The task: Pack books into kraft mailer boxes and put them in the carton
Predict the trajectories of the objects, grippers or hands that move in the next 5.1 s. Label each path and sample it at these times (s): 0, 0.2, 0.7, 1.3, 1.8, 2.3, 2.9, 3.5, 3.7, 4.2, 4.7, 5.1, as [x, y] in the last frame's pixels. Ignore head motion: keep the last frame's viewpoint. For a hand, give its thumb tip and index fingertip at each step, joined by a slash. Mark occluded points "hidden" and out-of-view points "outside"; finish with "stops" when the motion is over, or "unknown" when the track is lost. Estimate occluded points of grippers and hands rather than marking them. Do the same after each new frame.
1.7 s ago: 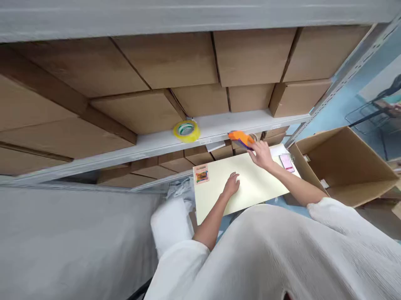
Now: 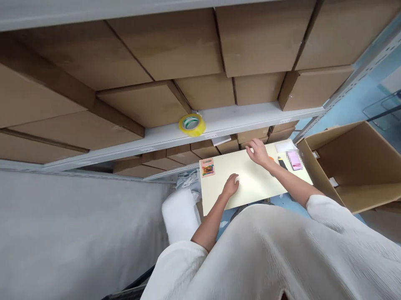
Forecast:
orange and blue tape dispenser: [271, 159] [271, 159] [271, 159] [271, 159] [271, 159] [274, 161] [268, 155] [260, 155] [260, 156] stops
yellowish packing tape roll: [192, 124] [192, 124] [194, 124] [242, 158] [257, 170] [258, 171] [261, 171] [259, 173] stops
left hand: [237, 181]/[239, 175] [231, 181]/[233, 174] [223, 182]/[225, 176] [235, 175]/[239, 170] [252, 185]/[257, 177] [254, 185]/[257, 177] [259, 169]/[259, 165] [257, 159]/[256, 160] [257, 157]/[256, 160] [253, 157]/[253, 161] [252, 160]/[253, 165] [254, 163]/[252, 165]
right hand: [247, 147]/[244, 144] [217, 140]/[213, 131] [199, 134]/[198, 124] [247, 167]/[246, 161] [260, 178]/[259, 174] [270, 173]/[271, 169] [270, 162]/[268, 162] [264, 160]/[267, 162] [264, 162]/[266, 163] [259, 166]/[260, 161] [263, 158]/[263, 156] [260, 160]/[263, 157]

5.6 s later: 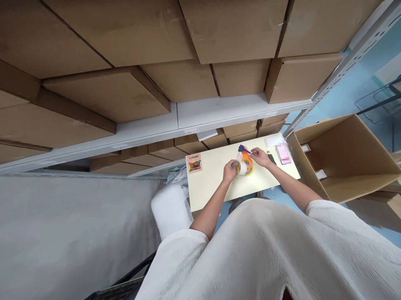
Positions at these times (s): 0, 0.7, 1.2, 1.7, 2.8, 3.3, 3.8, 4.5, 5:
orange and blue tape dispenser: [246, 156] [243, 156] [238, 158] [229, 160] [232, 164] [226, 167] [228, 167] [219, 172] [219, 172]
yellowish packing tape roll: [247, 170] [247, 170] [247, 170] [247, 170] hidden [245, 167] [245, 167] [239, 163] [236, 166]
white and green empty tape core: [239, 167] [237, 166] [217, 147] [182, 114] stops
left hand: [238, 163]/[239, 163] [231, 163]/[234, 158] [209, 145]/[212, 142] [176, 118]/[176, 119] [234, 163]/[231, 168] [228, 172]/[229, 173] [229, 172]/[230, 170] [240, 172]/[243, 170] [235, 176]/[239, 172]
right hand: [249, 155]/[251, 153] [247, 154]/[248, 153] [242, 154]/[244, 153] [236, 157]/[238, 155] [233, 170]/[236, 163] [250, 169]/[254, 166] [250, 170]/[253, 169] [251, 158]/[251, 158] [243, 158]/[244, 158]

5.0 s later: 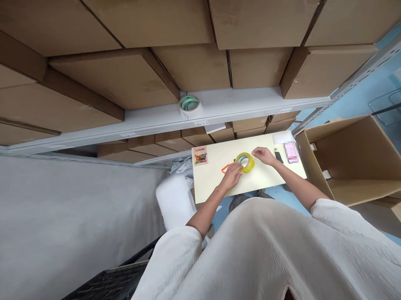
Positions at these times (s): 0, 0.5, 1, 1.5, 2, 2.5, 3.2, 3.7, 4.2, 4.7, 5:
orange and blue tape dispenser: [227, 167] [227, 167] [227, 167] [227, 167] [227, 167] [227, 167] [227, 167] [228, 163] [231, 164] [235, 164] [237, 163]
yellowish packing tape roll: [245, 163] [245, 160] [233, 161] [219, 165] [224, 166] [225, 167] [225, 168] [227, 167] [229, 168] [234, 170] [238, 169]
left hand: [243, 172]/[246, 168] [242, 168]/[244, 164] [233, 167]/[234, 163] [222, 173]/[224, 171] [228, 173]/[230, 170] [230, 173]/[232, 170] [232, 174]/[233, 170] [233, 173]/[233, 172] [232, 175]/[234, 171] [239, 175]/[240, 173] [235, 171]/[235, 163]
right hand: [251, 154]/[252, 155] [252, 149]/[253, 150] [248, 148]/[250, 150] [238, 154]/[239, 155] [239, 157]/[241, 157] [237, 155]/[238, 155] [235, 154]/[235, 153] [237, 154]/[239, 154] [241, 157]/[243, 157] [244, 155]/[243, 155] [245, 153]/[244, 154]

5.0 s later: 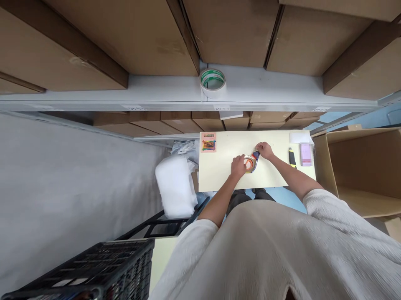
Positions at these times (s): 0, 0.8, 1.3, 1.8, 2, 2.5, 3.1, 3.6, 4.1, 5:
yellowish packing tape roll: [248, 164] [253, 170] stops
left hand: [244, 165]/[245, 157] [247, 158]/[244, 158] [243, 159]/[241, 160] [246, 157]/[242, 158] [246, 157]/[242, 157] [246, 155]/[245, 155] [246, 155]/[245, 155] [246, 155]/[246, 155] [245, 156]/[246, 155] [242, 158]/[240, 155]
right hand: [257, 148]/[255, 149] [248, 155]/[244, 154] [253, 160]/[247, 154] [254, 160]/[248, 154] [254, 160]/[247, 154] [255, 161]/[247, 155] [255, 161]/[247, 155] [256, 161]/[247, 155] [255, 162]/[247, 157] [256, 170]/[254, 162]

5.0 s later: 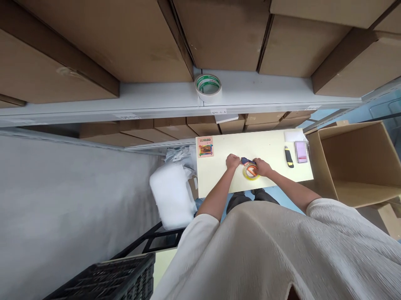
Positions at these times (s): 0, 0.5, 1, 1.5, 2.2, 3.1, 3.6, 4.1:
orange and blue tape dispenser: [249, 164] [250, 159] [250, 162] [254, 162] [269, 156] [276, 150] [278, 153] [278, 153]
yellowish packing tape roll: [251, 172] [252, 167] hidden hidden hidden [284, 155] stops
left hand: [240, 159]/[238, 157] [239, 153]/[236, 152] [237, 155]/[236, 156] [238, 152]/[236, 153] [256, 149]/[256, 148] [253, 159]/[254, 158] [238, 160]/[238, 159] [209, 185]/[208, 183]
right hand: [255, 170]/[253, 162] [254, 166]/[257, 158] [252, 161]/[252, 158] [257, 161]/[254, 158] [270, 159]/[272, 157] [272, 153]/[275, 154] [260, 156]/[260, 157] [229, 167]/[230, 169]

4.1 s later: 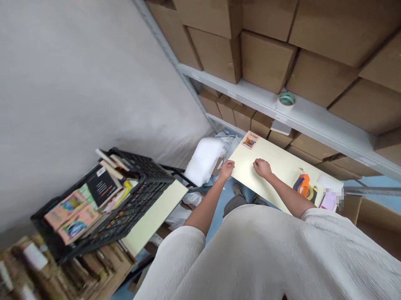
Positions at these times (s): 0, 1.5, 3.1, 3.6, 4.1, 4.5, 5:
translucent bubble wrap sheet: hidden [213, 155] [210, 149] [215, 145] [245, 158] [260, 169] [250, 167]
left hand: [234, 166]/[234, 164] [206, 158]/[205, 156] [208, 156]/[209, 152] [210, 156]/[212, 148] [242, 166]/[246, 160] [250, 175]/[255, 169] [249, 179]/[254, 174]
right hand: [255, 164]/[255, 166] [215, 144]/[216, 147] unknown

